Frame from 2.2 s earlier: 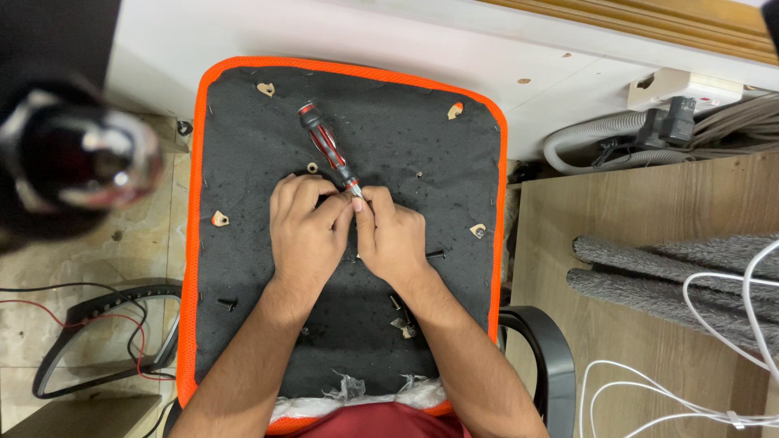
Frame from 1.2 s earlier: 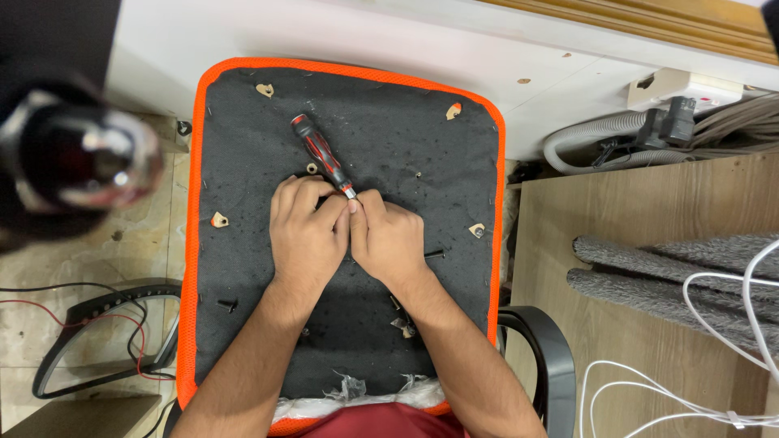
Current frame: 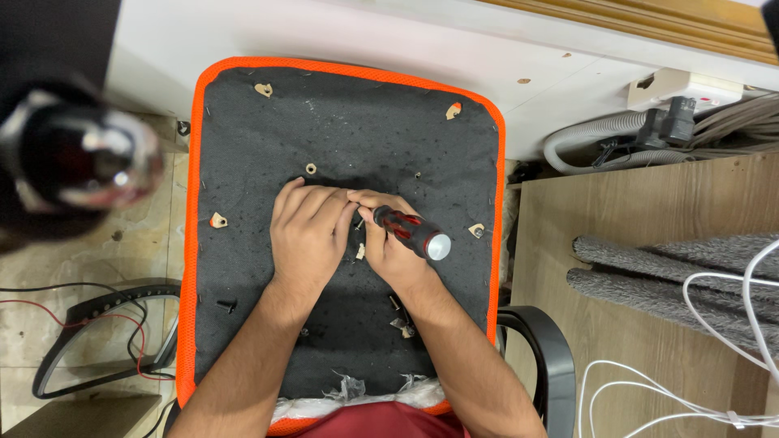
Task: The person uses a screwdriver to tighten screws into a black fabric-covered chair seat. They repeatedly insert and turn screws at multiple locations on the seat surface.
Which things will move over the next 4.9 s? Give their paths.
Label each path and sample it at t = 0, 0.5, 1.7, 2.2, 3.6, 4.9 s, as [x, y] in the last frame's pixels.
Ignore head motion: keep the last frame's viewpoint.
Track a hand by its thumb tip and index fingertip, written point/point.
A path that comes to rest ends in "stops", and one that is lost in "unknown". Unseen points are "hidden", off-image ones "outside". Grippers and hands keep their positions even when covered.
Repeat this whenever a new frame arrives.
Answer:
red and black screwdriver: [407, 229] [382, 223] [401, 213] [401, 213] [403, 207] [400, 213]
left hand: [352, 201]/[349, 197] [349, 201]/[346, 197] [348, 199]/[347, 189] [348, 201]/[349, 180] stops

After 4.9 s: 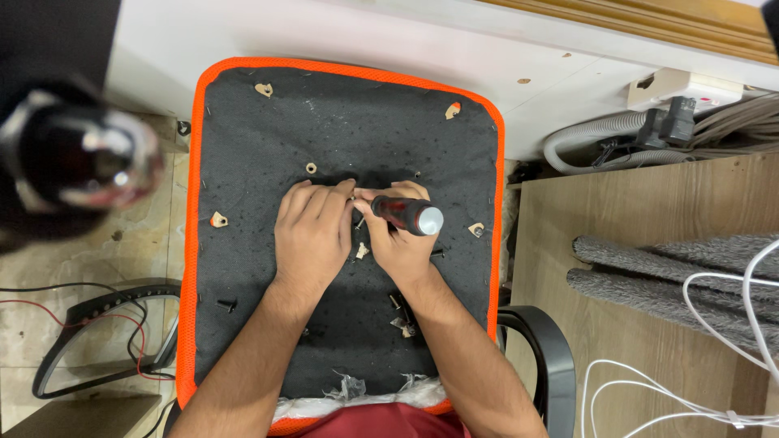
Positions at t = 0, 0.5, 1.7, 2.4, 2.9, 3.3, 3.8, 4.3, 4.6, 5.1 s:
left hand: [350, 199]/[350, 182] [351, 202]/[347, 195] [349, 200]/[347, 194] [351, 200]/[347, 194] [349, 200]/[348, 193] [350, 197]/[349, 175] [351, 198]/[348, 171] [350, 200]/[344, 170] stops

